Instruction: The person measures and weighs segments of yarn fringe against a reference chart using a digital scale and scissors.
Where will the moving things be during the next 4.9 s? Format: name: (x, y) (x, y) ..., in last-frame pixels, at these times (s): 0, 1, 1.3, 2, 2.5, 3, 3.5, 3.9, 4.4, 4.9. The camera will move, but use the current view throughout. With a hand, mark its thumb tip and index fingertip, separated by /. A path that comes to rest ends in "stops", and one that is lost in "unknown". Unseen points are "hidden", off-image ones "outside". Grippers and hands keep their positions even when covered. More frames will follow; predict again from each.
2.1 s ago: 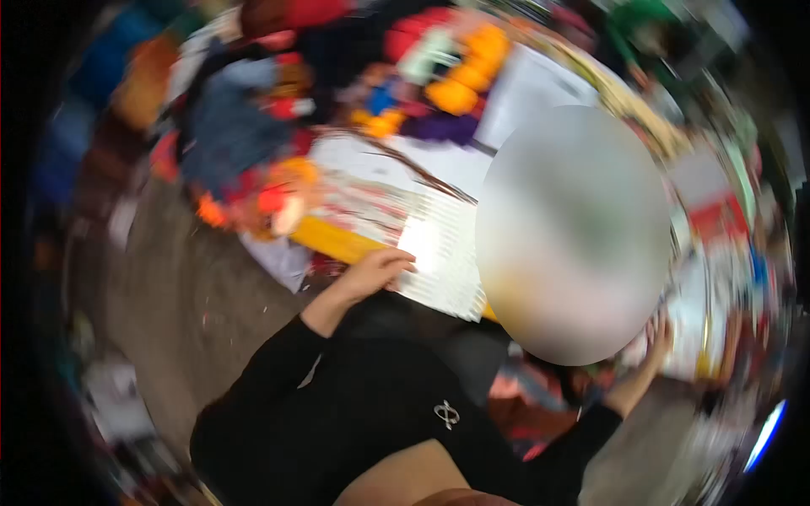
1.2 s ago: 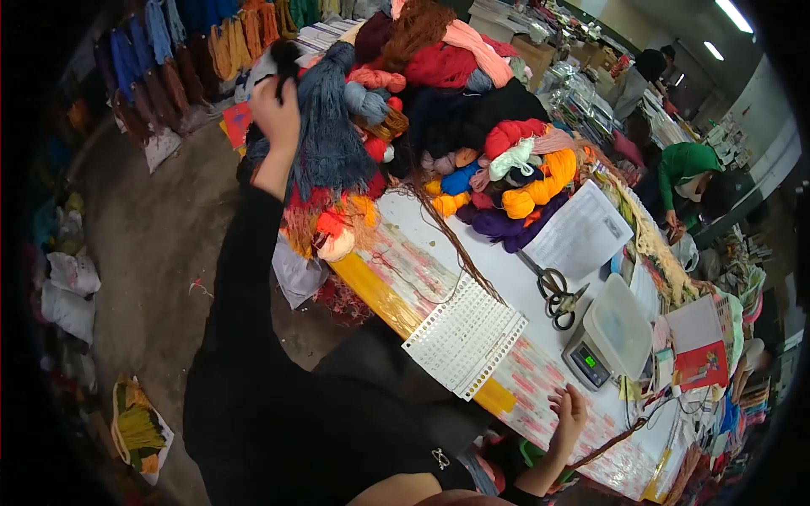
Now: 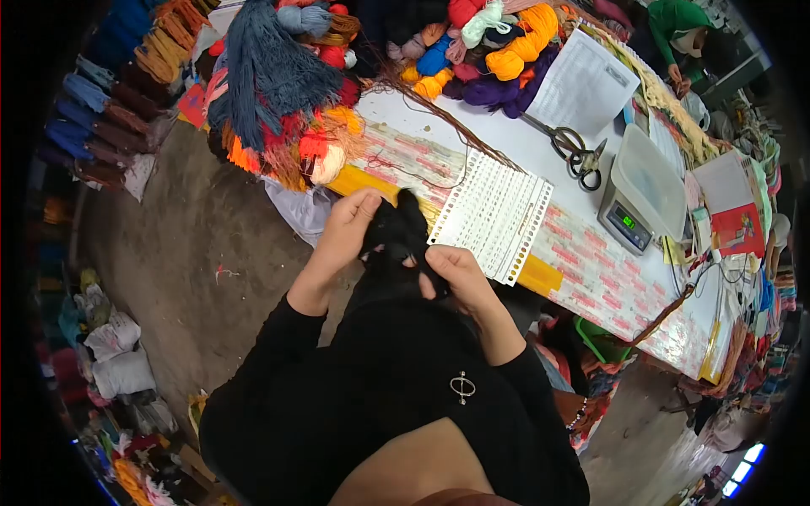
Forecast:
black yarn skein: (400, 238) (344, 110) (258, 19) outside (389, 87) (402, 154) (400, 148) (414, 130) (383, 123) (418, 115)
white hole-punched chart cards: (494, 218) (494, 218) (494, 218) (494, 218) (500, 213) (502, 212) (506, 211) stops
left hand: (375, 196)/(386, 209) (191, 99)/(245, 53) unknown
right hand: (432, 249)/(414, 262) (502, 254)/(475, 244) (468, 156)/(460, 165) (472, 103)/(471, 98) (492, 221)/(495, 210) (460, 213)/(473, 184) unknown

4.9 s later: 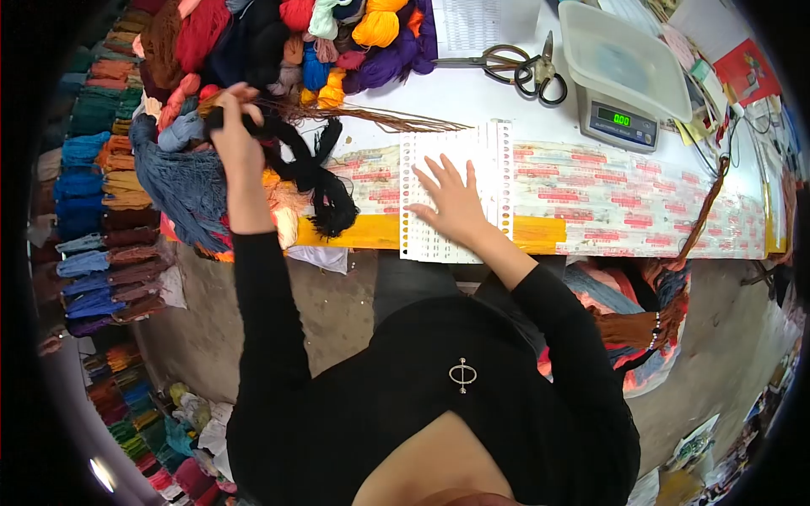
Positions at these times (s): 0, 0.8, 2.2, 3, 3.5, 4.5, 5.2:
black yarn skein: (301, 162) (349, 178) (350, 180) (337, 192) (341, 190) (343, 188) (348, 187)
white hole-punched chart cards: (457, 192) (455, 200) (454, 200) (449, 203) (452, 201) (484, 200) (487, 199)
left hand: (232, 95)/(249, 88) (449, 210)/(460, 187) (453, 211)/(467, 193) (410, 224)/(420, 204) (419, 229)/(431, 206) (450, 230)/(460, 204) (441, 217)/(445, 188)
right hand: (417, 205)/(420, 169) (474, 209)/(480, 174) (475, 211)/(482, 175) (446, 231)/(447, 190) (447, 230)/(447, 192) (476, 228)/(478, 190) unknown

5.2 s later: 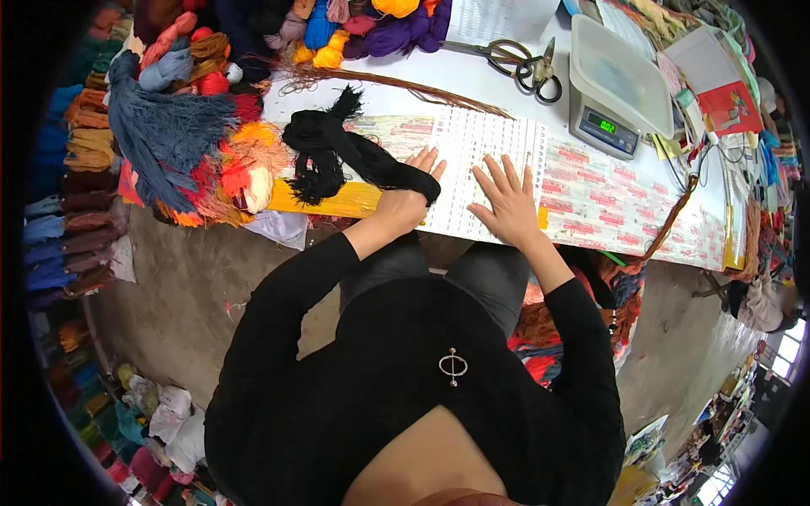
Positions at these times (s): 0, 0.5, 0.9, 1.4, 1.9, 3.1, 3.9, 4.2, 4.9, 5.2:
black yarn skein: (342, 148) (336, 144) (355, 150) (322, 143) (324, 130) (331, 121) (327, 118) (344, 121) stops
left hand: (434, 190)/(444, 162) (428, 172)/(436, 151) (433, 152)/(467, 158) (244, 107)/(265, 111) (386, 95)/(408, 102) (421, 107)/(423, 111) (412, 82)/(415, 89) (445, 114)/(445, 122) (401, 105)/(426, 111) (402, 99)/(432, 109)

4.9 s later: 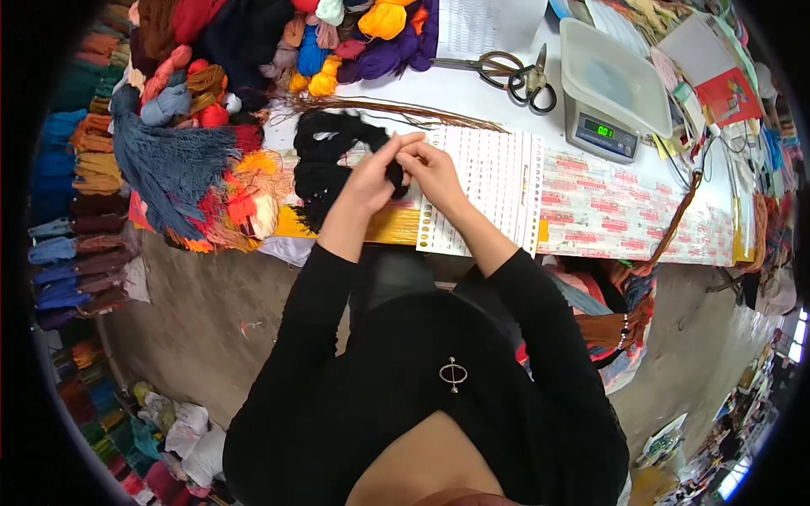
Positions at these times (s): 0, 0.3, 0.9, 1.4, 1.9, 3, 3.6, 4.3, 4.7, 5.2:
black yarn skein: (332, 154) (331, 152) (331, 157) (329, 157) (318, 163) (326, 145) (345, 149) (338, 151) (313, 160) (346, 151)
left hand: (392, 131)/(417, 135) (392, 125)/(422, 133) (370, 120)/(396, 128) (367, 120)/(393, 133) (246, 109)/(272, 88) (413, 106)/(417, 114) (330, 94)/(333, 94) (391, 123)/(421, 129) (215, 136)/(234, 123) (430, 129)/(443, 141)
right hand: (405, 154)/(401, 156) (422, 151)/(415, 158) (427, 162)/(423, 173) (439, 159)/(432, 163) (661, 172)/(654, 164) (451, 130)/(453, 139) (457, 128)/(451, 136) (425, 150)/(419, 155) (688, 202)/(686, 210) (465, 131)/(462, 137)

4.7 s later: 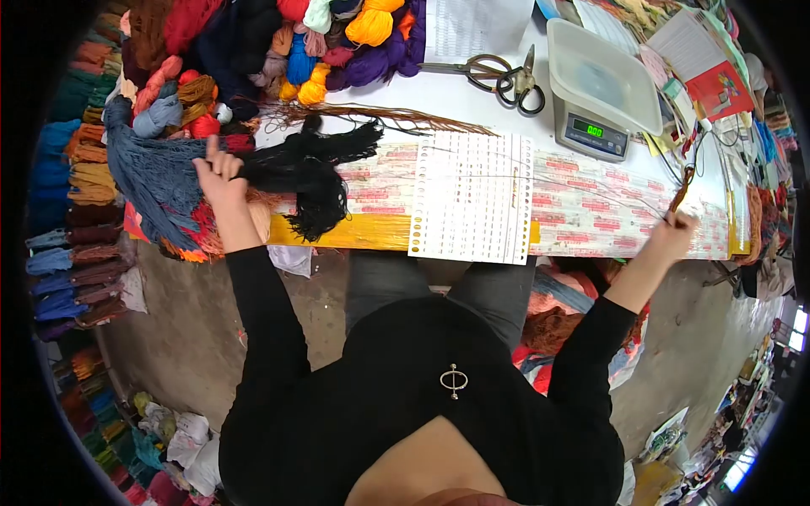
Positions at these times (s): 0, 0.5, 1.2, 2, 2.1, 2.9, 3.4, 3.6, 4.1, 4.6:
black yarn skein: (304, 168) (336, 159) (319, 147) (324, 162) (315, 149) (339, 150) (338, 153) (338, 153) (295, 162) (335, 156)
left hand: (206, 147)/(225, 134) (418, 134)/(432, 146) (397, 102)/(404, 108) (296, 104)/(302, 101) (355, 122)/(371, 120) (371, 119)/(399, 121) (399, 132)/(428, 137) (390, 126)/(419, 132) (174, 126)/(187, 104) (431, 133)/(442, 146)
right hand: (680, 198)/(678, 207) (453, 135)/(450, 141) (448, 137)/(448, 143) (446, 132)/(440, 136) (421, 144)/(416, 144) (435, 153)/(431, 152) (417, 157)/(414, 159) (424, 154)/(419, 155) (708, 216)/(703, 210) (462, 139)/(459, 144)

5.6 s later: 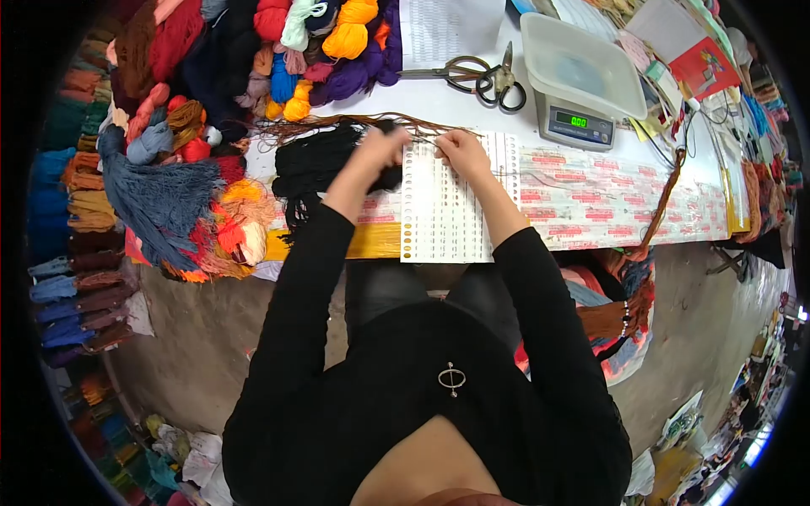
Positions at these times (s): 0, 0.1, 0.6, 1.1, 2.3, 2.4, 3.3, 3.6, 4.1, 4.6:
black yarn skein: (321, 162) (341, 165) (319, 167) (325, 167) (335, 164) (335, 163) (345, 162) (305, 150) (328, 169) (308, 171)
left hand: (403, 136)/(404, 143) (346, 117)/(350, 117) (381, 141)/(405, 142) (376, 130)/(405, 134) (437, 142)/(441, 147) (439, 142)/(443, 144) (330, 113)/(334, 109) (337, 127)/(350, 124) (397, 136)/(425, 143) (227, 151)/(239, 142)
right hand: (440, 142)/(439, 147) (442, 140)/(439, 147) (398, 162)/(396, 165) (416, 159)/(409, 170) (453, 140)/(452, 143) (450, 140)/(450, 144) (450, 142)/(448, 149) (434, 144)/(429, 147) (418, 159)/(413, 167) (687, 190)/(684, 190)

